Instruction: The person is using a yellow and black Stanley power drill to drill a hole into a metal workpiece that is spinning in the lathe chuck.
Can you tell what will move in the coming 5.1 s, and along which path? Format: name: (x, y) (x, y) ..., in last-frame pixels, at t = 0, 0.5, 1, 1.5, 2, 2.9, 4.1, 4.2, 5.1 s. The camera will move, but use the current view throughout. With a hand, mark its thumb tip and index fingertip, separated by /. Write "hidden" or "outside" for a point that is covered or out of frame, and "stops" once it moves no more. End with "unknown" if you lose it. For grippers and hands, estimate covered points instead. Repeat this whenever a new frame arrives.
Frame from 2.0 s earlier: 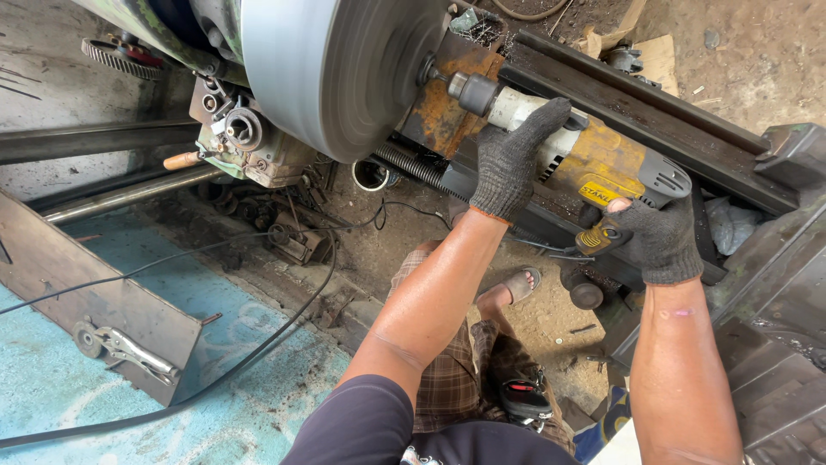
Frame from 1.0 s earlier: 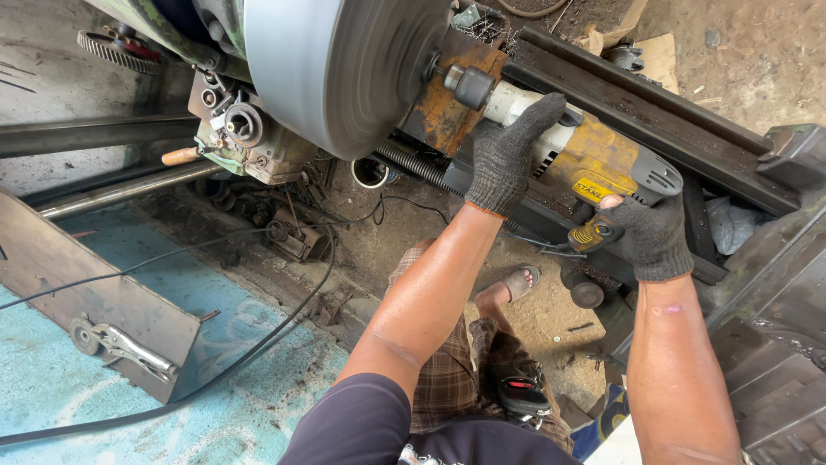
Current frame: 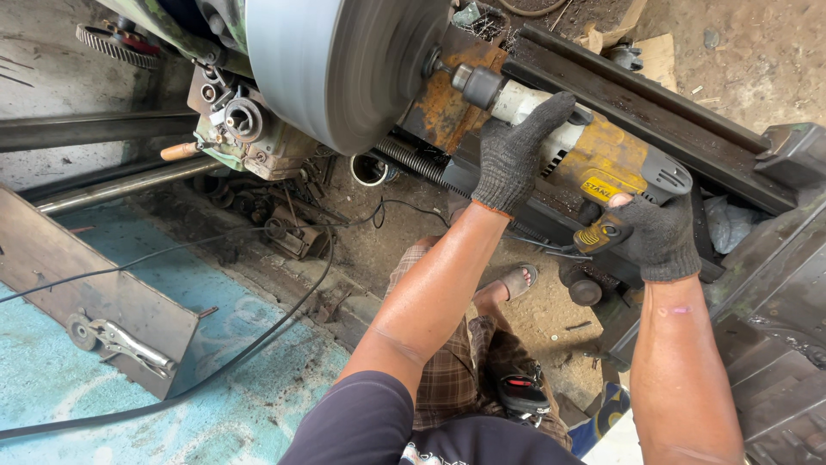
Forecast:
left hand: (566, 103)/(557, 107) (555, 96)/(545, 101) (567, 103)/(562, 112) (572, 103)/(559, 110) (569, 100)/(563, 108) (559, 98)/(549, 106) (558, 95)/(548, 102) (559, 97)/(548, 104) (580, 115)/(566, 119)
right hand: (609, 203)/(606, 160) (598, 195)/(595, 151) (610, 203)/(604, 160) (611, 200)/(610, 160) (616, 202)/(603, 167) (611, 198)/(595, 163) (611, 195)/(598, 163) (613, 195)/(598, 163) (630, 218)/(625, 167)

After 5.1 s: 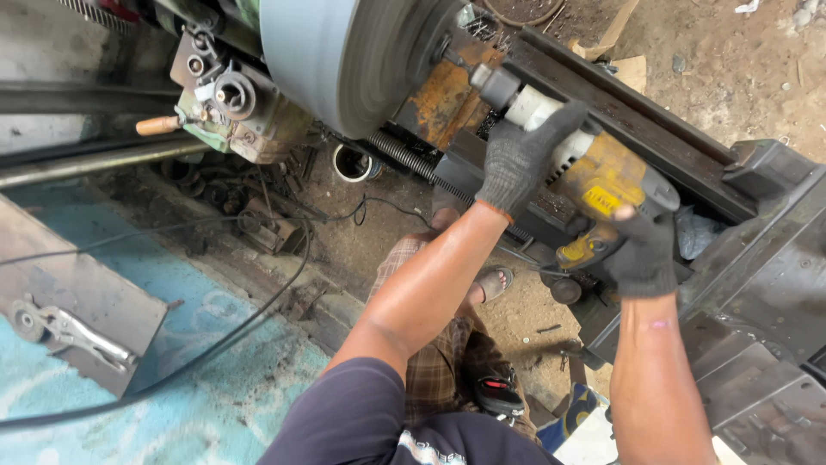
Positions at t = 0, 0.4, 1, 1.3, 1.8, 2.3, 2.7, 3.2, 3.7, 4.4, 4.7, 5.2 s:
yellow and black Stanley power drill: (589, 160) (580, 233) (615, 236) (630, 223) (627, 200) (610, 178) (612, 177) (609, 180) (625, 193) stops
lathe lever with wooden handle: (157, 125) (157, 125) (157, 125) (160, 129) (179, 140) (187, 167) stops
left hand: (579, 112)/(563, 117) (625, 205)/(591, 194) (480, 230)/(468, 215) (182, 139)/(151, 125) (179, 137)/(174, 163) (230, 190)/(194, 191) (306, 285)/(285, 279) (310, 282)/(289, 269) (548, 213)/(538, 198) (610, 219)/(609, 238) (613, 211)/(606, 221) (584, 194)/(566, 195)
right hand: (617, 215)/(611, 168) (572, 275)/(647, 241) (567, 242)/(621, 224) (588, 218)/(629, 213) (598, 187)/(623, 189) (572, 166)/(610, 176) (588, 167)/(612, 173) (583, 174)/(627, 178) (576, 198)/(667, 169) (615, 272)/(673, 256) (612, 274)/(667, 251) (578, 291)/(614, 261)

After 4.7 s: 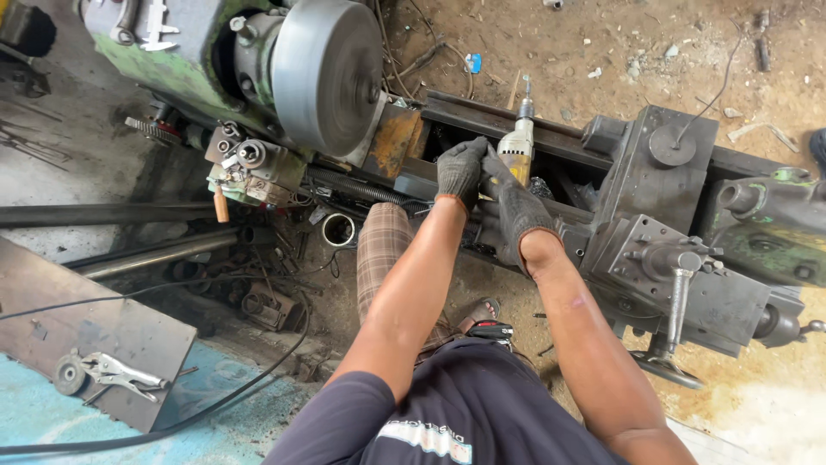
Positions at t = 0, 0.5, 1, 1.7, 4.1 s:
left hand: (496, 149)/(493, 155) (489, 161)/(483, 170) (462, 152)/(463, 162) (757, 195)/(720, 217) unknown
right hand: (493, 167)/(520, 148) (474, 176)/(488, 154) (500, 245)/(504, 224) (766, 340)/(773, 348) (402, 134)/(410, 139)

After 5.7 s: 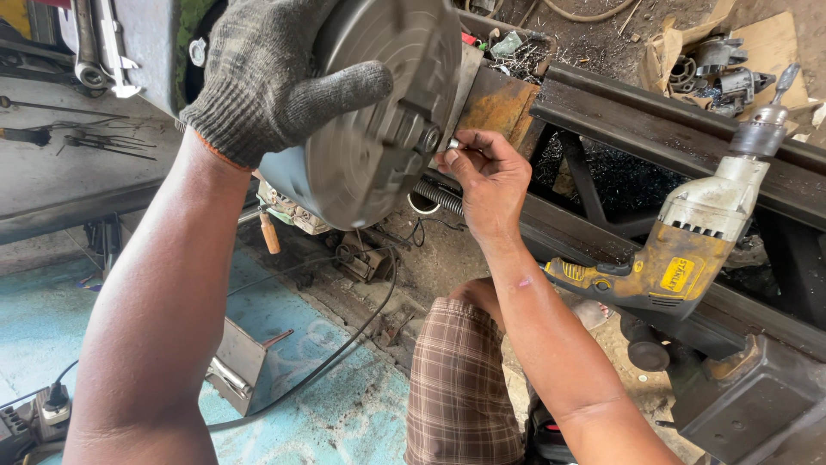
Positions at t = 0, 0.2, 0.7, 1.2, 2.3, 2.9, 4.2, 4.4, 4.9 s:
round steel lathe chuck: (368, 114) (366, 115) (363, 117) (364, 110) (356, 108) (355, 108) (350, 107) stops
small metal bushing: (453, 143) (454, 142) (453, 144) (436, 141) stops
left hand: (388, 81)/(366, 8) (384, 80)/(350, 19) (386, 94)/(349, 14) (339, 117)/(315, 9) (339, 116)/(315, 9) (337, 115)/(312, 10) (333, 111)/(309, 11) stops
right hand: (449, 151)/(459, 144) (450, 148)/(458, 142) (448, 152)/(461, 143) (439, 147)/(442, 141) stops

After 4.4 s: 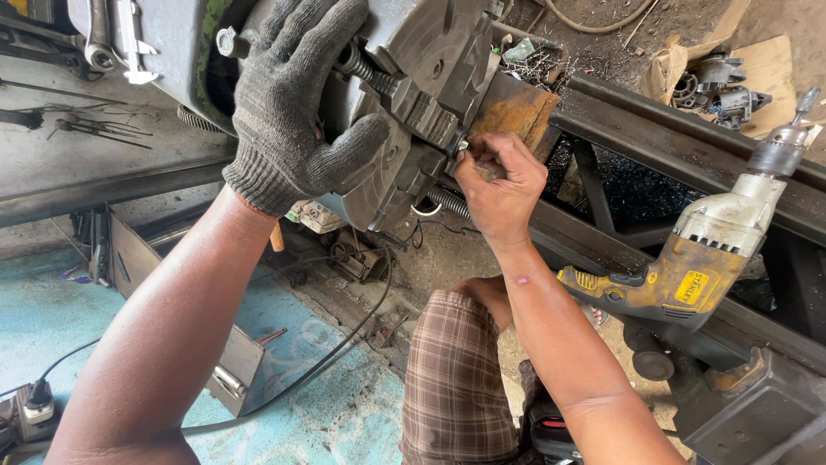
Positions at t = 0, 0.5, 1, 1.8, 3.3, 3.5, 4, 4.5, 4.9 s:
round steel lathe chuck: (398, 107) (395, 105) (394, 105) (390, 112) (383, 120) (372, 124) (381, 122) (382, 111) (386, 134)
small metal bushing: (462, 146) (462, 145) (461, 146) (462, 148) hidden hidden hidden (477, 124) (540, 187)
left hand: (381, 114)/(364, 10) (379, 112)/(362, 7) (382, 116)/(363, 4) (374, 114)/(360, 19) (372, 119)/(354, 37) (375, 120)/(348, 36) (393, 108)/(361, 26) (426, 104)/(364, 8) (397, 110)/(369, 64)
right hand: (470, 151)/(470, 148) (470, 152)/(471, 148) (467, 150)/(469, 149) (471, 153)/(471, 151) (469, 145)/(481, 148) (470, 145)/(485, 148) (475, 144)/(483, 142) (484, 137)/(492, 148) (479, 147)/(478, 149)

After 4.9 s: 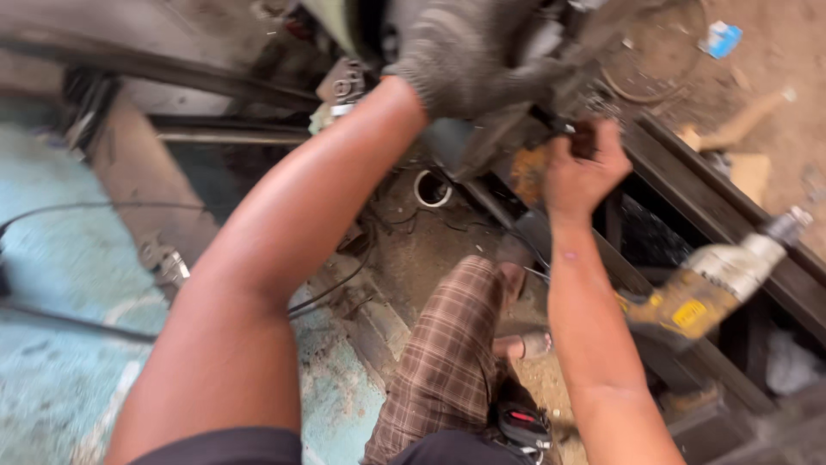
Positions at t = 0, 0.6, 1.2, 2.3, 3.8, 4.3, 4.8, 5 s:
yellow and black Stanley power drill: (707, 287) (707, 287) (707, 287) (707, 287) (710, 367) (692, 332) (719, 330) (781, 373)
small metal bushing: (619, 185) (663, 278) (710, 428) (570, 224) stops
right hand: (570, 135)/(572, 135) (653, 283)/(659, 276) (690, 424)/(695, 426) (577, 241)/(594, 241) (629, 416)/(708, 385) (667, 407)/(686, 354) (715, 403)/(705, 327) (779, 453)/(719, 368)

